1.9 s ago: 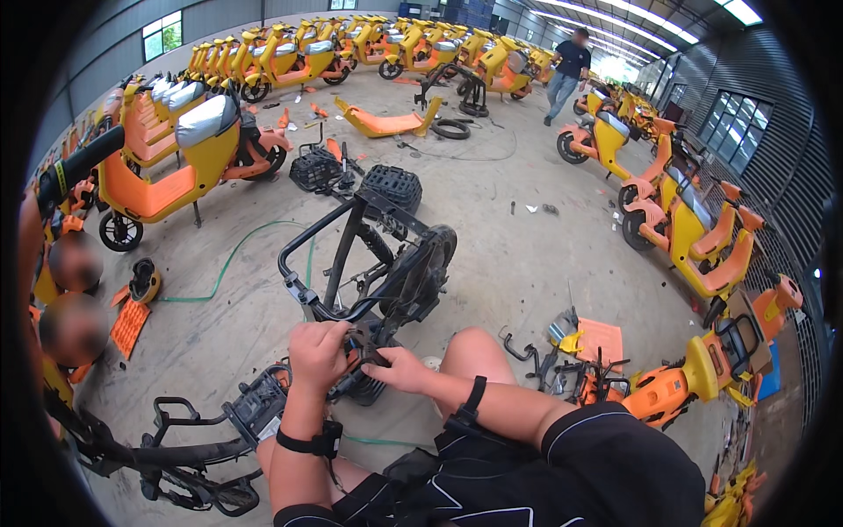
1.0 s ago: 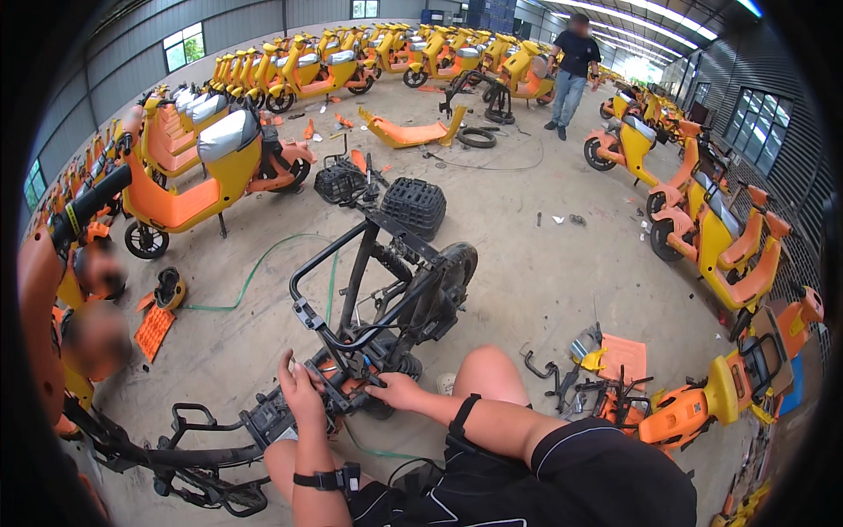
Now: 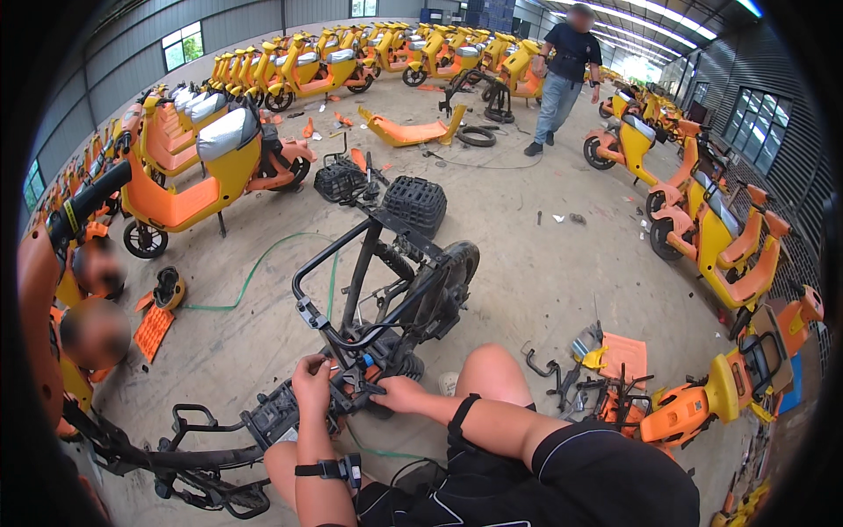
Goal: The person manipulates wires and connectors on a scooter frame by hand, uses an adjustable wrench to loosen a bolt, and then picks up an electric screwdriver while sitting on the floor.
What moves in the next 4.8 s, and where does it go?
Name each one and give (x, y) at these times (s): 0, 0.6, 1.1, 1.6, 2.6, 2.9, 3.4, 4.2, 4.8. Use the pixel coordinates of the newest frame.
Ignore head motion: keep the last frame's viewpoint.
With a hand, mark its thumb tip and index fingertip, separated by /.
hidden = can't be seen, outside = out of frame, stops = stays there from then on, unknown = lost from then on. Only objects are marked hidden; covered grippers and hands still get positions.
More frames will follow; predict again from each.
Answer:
adjustable wrench: (374, 389) (372, 392) (378, 390) (377, 392) (376, 404) (378, 413) (390, 422) (411, 385) (335, 324)
black cable with blue plug: (369, 360) (369, 360) (369, 360) (368, 355) (378, 391) (381, 396) (357, 422) (365, 388) (364, 361)
left hand: (326, 364)/(322, 360) (329, 363)/(325, 363) (327, 369)/(332, 361) (359, 365)/(341, 347) (365, 366)/(360, 369) (362, 361)/(359, 370) (359, 355)/(360, 373) (350, 342)/(352, 346) (352, 336)/(357, 332)
right hand: (374, 399)/(378, 393) (371, 401)/(378, 394) (379, 401)/(388, 401) (382, 405)/(390, 400) (382, 414)/(392, 408) (389, 424)/(403, 425) (423, 423)/(421, 421) (431, 398)/(433, 395) (366, 332)/(362, 320)

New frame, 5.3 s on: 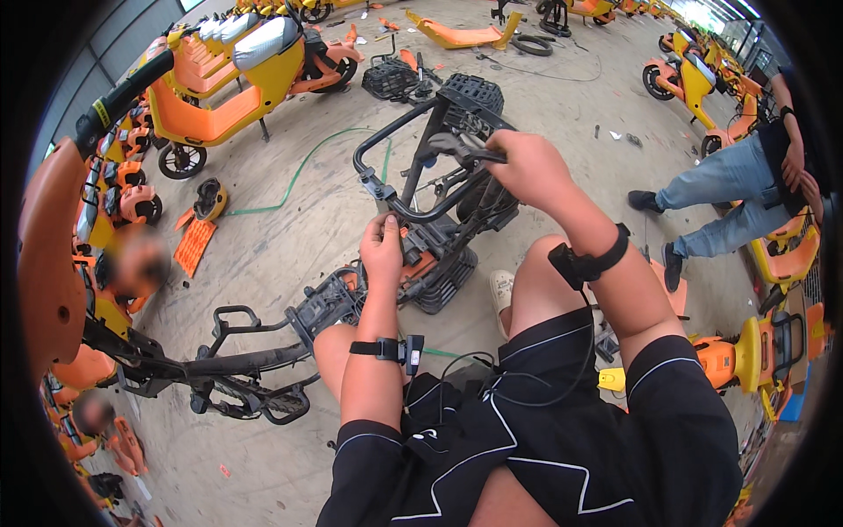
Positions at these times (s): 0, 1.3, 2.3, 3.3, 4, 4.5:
adjustable wrench: (470, 152) (602, 170) (625, 208) (621, 201) (570, 107) (587, 125)
black cable with blue plug: (445, 142) (620, 165) (622, 195) (639, 188) (626, 147) (638, 149)
left hand: (391, 217)/(395, 215) (465, 241)/(454, 235) (465, 230)/(460, 228) (481, 216)/(465, 212) (481, 216)/(468, 214) (478, 212)/(467, 222)
right hand: (493, 162)/(496, 153) (588, 160)/(579, 162) (611, 203)/(604, 203) (607, 195)/(601, 195) (543, 112)/(536, 114) (563, 124)/(555, 127)

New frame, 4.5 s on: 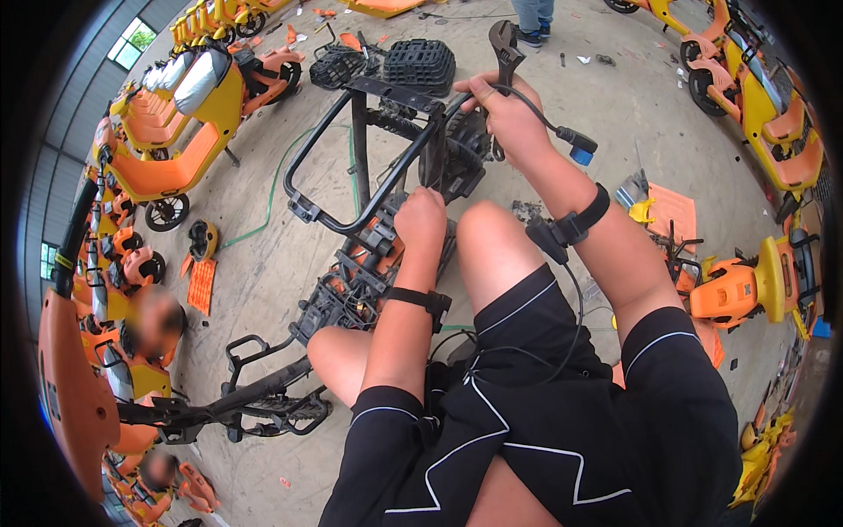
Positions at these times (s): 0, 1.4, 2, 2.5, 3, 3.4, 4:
adjustable wrench: (506, 69) (545, 95) hidden hidden (556, 162) (400, 282) (412, 295)
black cable with blue plug: (524, 99) (561, 113) (516, 160) (487, 191) stops
small metal hex key: hidden hidden hidden hidden (354, 273) (359, 301) (329, 301)
left hand: (431, 189)/(424, 201) (435, 193)/(418, 195) (560, 352)/(553, 304) unknown
right hand: (475, 78)/(470, 83) (518, 96)/(508, 102) (546, 238)/(547, 249) (570, 240)/(571, 250) (542, 169)/(544, 179) (415, 284)/(424, 275) (437, 287)/(437, 287)

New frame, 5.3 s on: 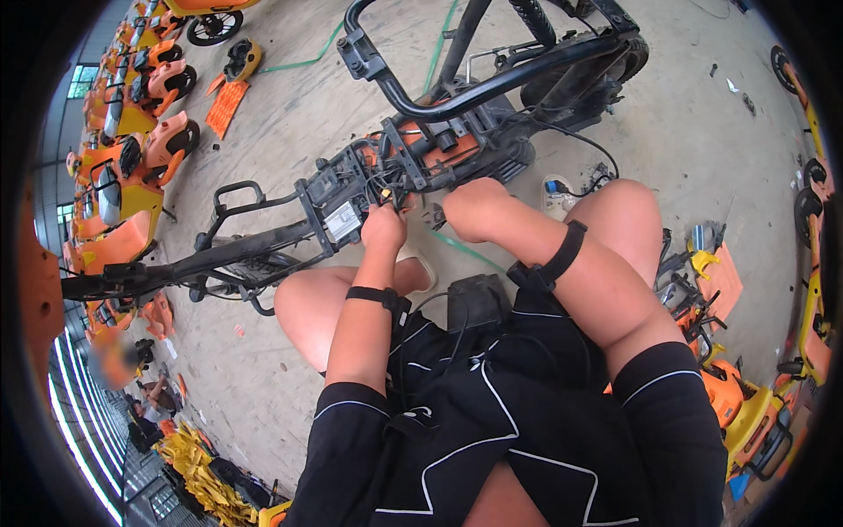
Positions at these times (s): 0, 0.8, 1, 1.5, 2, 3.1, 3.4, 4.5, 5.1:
adjustable wrench: (436, 217) (431, 225) (429, 227) (426, 231) (415, 250) (423, 230) (429, 228) (422, 252) (422, 253)
black wires with yellow connector: (385, 194) (388, 192) (387, 193) (388, 200) (388, 195) (387, 177) (387, 188) stops
left hand: (401, 215)/(392, 213) (386, 195)/(383, 195) (389, 194)/(389, 197) (386, 202)/(378, 202) (383, 200)/(350, 199) (390, 177)/(380, 182) (382, 177)/(372, 176) (379, 189)/(375, 189) (374, 183)/(363, 177)
right hand: (477, 227)/(470, 224) (473, 236)/(462, 232) (472, 239)/(463, 235) (468, 239)/(459, 236) (454, 252)/(449, 250) (462, 229)/(458, 228) (467, 232)/(462, 231) (461, 259)/(451, 255) (456, 258)/(451, 256)

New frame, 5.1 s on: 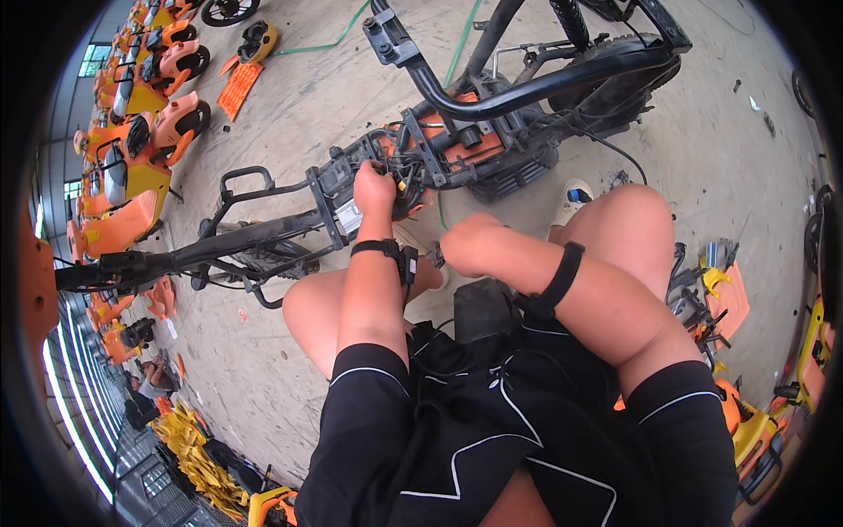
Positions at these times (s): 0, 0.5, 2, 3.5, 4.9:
left hand: (388, 176)/(376, 169) (383, 185)/(370, 178) (403, 173)/(390, 179) (407, 186)/(399, 182) (390, 166)/(380, 167)

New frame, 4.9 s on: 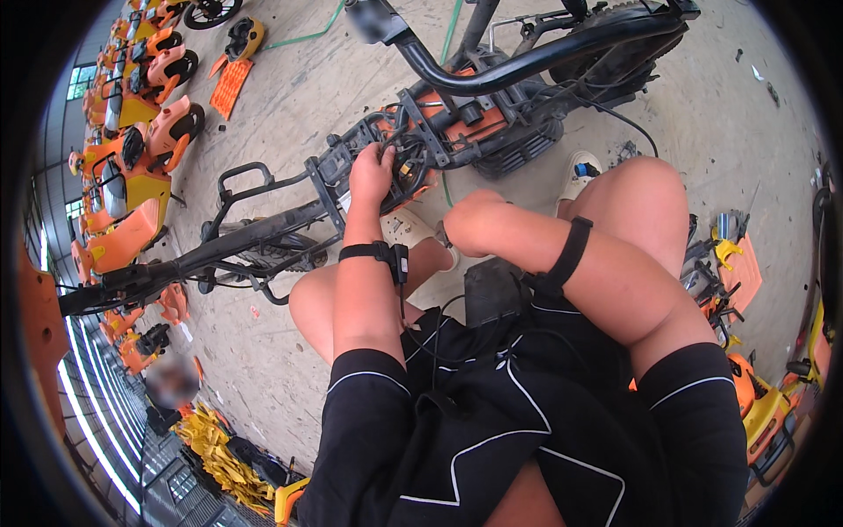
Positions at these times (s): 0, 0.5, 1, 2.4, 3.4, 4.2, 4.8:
left hand: (391, 149)/(381, 151) (393, 151)/(393, 160) (386, 146)/(392, 152) (416, 150)/(405, 152) (393, 155)/(388, 163) (401, 162)/(395, 168) (400, 163)/(391, 167)

